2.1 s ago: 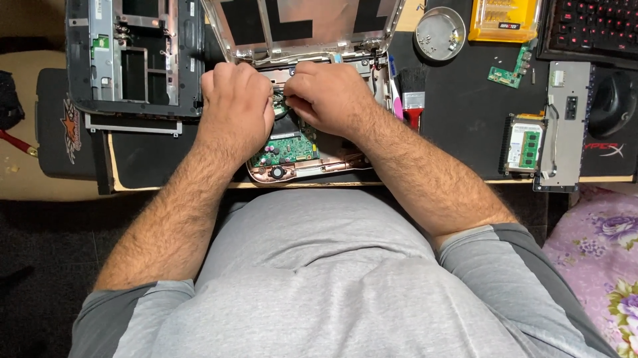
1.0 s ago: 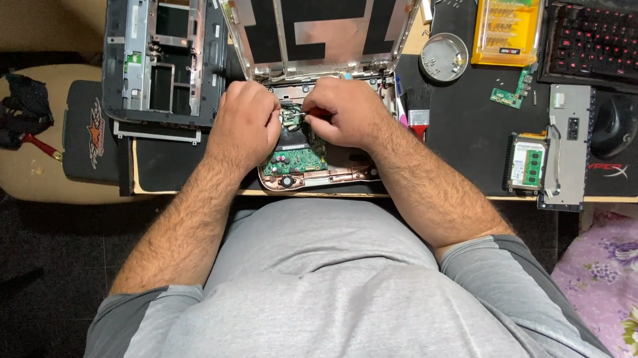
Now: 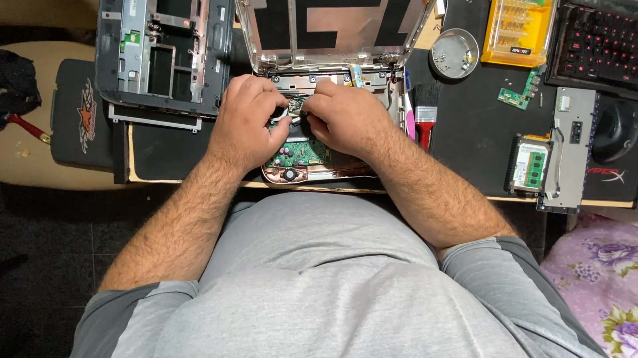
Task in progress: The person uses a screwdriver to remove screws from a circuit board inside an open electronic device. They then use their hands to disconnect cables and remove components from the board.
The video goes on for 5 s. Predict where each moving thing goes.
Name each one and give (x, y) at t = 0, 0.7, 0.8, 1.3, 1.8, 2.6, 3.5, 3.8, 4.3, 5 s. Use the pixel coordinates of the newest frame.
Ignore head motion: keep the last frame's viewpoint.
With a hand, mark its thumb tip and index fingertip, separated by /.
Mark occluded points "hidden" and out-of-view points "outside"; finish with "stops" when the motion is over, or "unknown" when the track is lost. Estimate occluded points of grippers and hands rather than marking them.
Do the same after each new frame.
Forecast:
orange-handled screwdriver: hidden hidden hidden hidden hidden hidden (322, 114) (321, 114) (320, 113) (344, 143)
left hand: (286, 117)/(284, 106) (293, 115)/(280, 116) (295, 114)/(279, 117) (297, 115)/(280, 113) (295, 114)/(279, 113) (296, 111)/(278, 110) (281, 113)/(286, 101) (281, 122)/(284, 99) (283, 125)/(285, 110) (258, 161)/(263, 151)
right hand: (310, 119)/(313, 115) (306, 117)/(313, 113) (307, 116)/(314, 112) (314, 122)/(315, 114) (316, 120)/(314, 113) (312, 116)/(314, 112) (313, 114)/(297, 98) (308, 114)/(307, 108) (315, 117)/(312, 109) (333, 148)/(354, 125)

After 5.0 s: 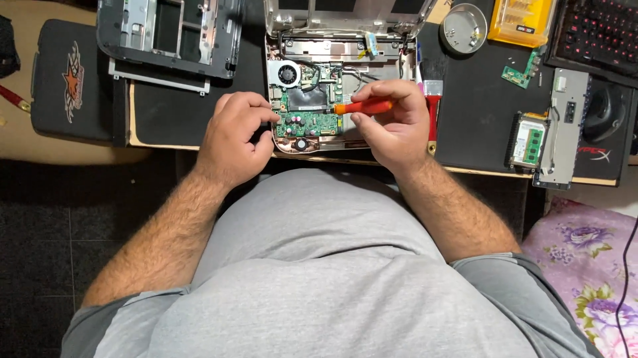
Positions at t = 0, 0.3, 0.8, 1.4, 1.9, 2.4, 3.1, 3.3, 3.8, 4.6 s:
orange-handled screwdriver: (363, 107) (352, 113) (295, 131) (296, 129) hidden hidden (292, 129) (290, 129) (294, 131) hidden
left hand: (269, 130)/(276, 118) (268, 132)/(276, 121) (270, 135)/(274, 131) (270, 136)/(274, 131) (280, 138)/(277, 130) (279, 130)/(272, 132) (270, 124)/(275, 129) (269, 124)/(274, 130) (269, 126)/(275, 132) (298, 134)/(292, 135)
right hand: (352, 113)/(375, 89) (346, 117)/(362, 95) (292, 134)/(285, 118) (292, 132)/(287, 115) (285, 141)/(274, 122) (281, 130)/(262, 111) (293, 134)/(282, 111) (291, 133)/(280, 114) (293, 135)/(284, 114) (280, 134)/(262, 124)

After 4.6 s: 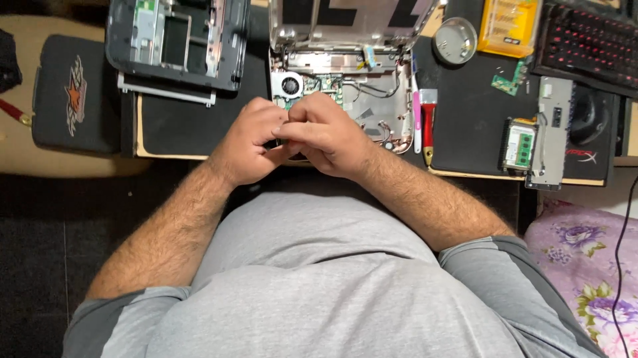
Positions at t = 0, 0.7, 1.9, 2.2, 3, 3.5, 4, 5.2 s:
orange-handled screwdriver: hidden hidden hidden hidden (295, 141) (308, 145) hidden (297, 142)
right hand: (288, 141)/(271, 132) (291, 153)/(283, 146) (292, 155)/(282, 147) (300, 149)/(284, 144) (295, 142)/(280, 134) (293, 150)/(283, 136) (295, 155)/(286, 140) (291, 147)/(278, 135)

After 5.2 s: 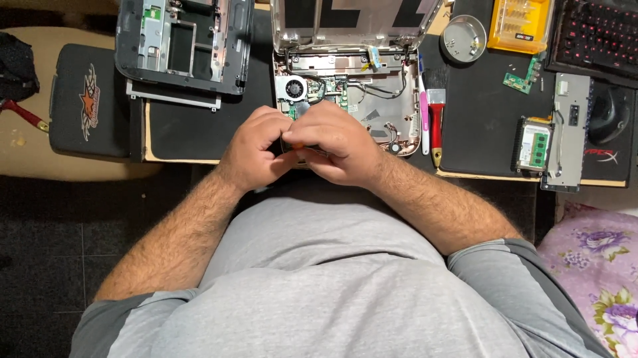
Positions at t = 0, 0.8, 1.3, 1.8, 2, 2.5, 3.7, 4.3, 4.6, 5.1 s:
orange-handled screwdriver: (298, 146) (299, 142) (304, 137) (318, 134) (317, 133) hidden hidden (526, 102) (535, 89) (541, 86)
left hand: (307, 149)/(299, 142) (306, 144)/(295, 137) (303, 147)/(291, 135) (293, 152)/(287, 137) (294, 146)/(291, 134) (311, 143)/(313, 140) (276, 134)/(274, 140) (282, 140)/(279, 144) stops
right hand: (292, 151)/(279, 139) (290, 148)/(280, 127) (294, 146)/(286, 122) (312, 141)/(305, 115) (312, 140)/(307, 114) (348, 141)/(338, 134) (514, 117)/(513, 117) (527, 108)/(523, 107) (531, 93)/(531, 95) (538, 92)/(536, 93)

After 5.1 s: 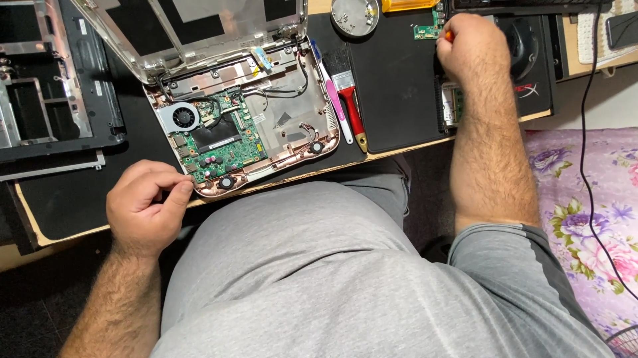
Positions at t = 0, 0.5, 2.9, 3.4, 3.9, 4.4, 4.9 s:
orange-handled screwdriver: (449, 36) (458, 36) hidden hidden hidden (270, 139) (268, 142)
left hand: (188, 177)/(187, 183) (187, 175)/(186, 179) (197, 180)/(193, 182) (197, 180)/(192, 179) (203, 169)/(196, 163) (212, 164)/(203, 163) (211, 163)/(202, 162)

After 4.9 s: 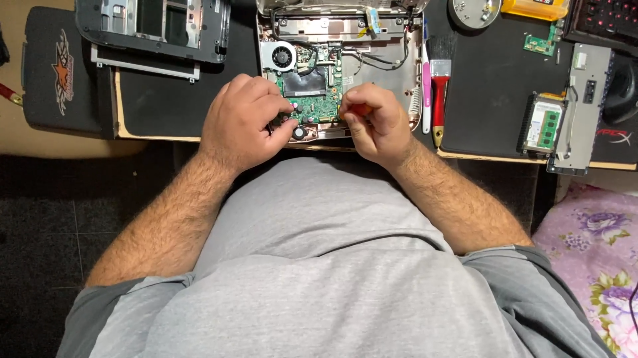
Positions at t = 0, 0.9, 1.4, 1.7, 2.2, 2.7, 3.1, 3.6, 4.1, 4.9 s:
orange-handled screwdriver: (357, 110) (347, 119) (350, 115) hidden hidden hidden hidden hidden (350, 118) (355, 111)
left hand: (294, 116)/(287, 112) (341, 127)/(340, 112) (349, 120)/(334, 114) (343, 124)/(338, 127) (339, 124)/(341, 123) (347, 121)/(345, 114) (346, 124)/(338, 119) (345, 127)/(334, 118) (313, 105)/(323, 89) (328, 125)/(321, 116)
right hand: (346, 110)/(348, 95) (344, 129)/(331, 99) (345, 122)/(342, 105) (352, 130)/(339, 123) (349, 128)/(339, 118) (346, 130)/(336, 115) (335, 144)/(336, 125) (335, 132)/(336, 117) (340, 117)/(343, 102) (345, 114)/(348, 89)

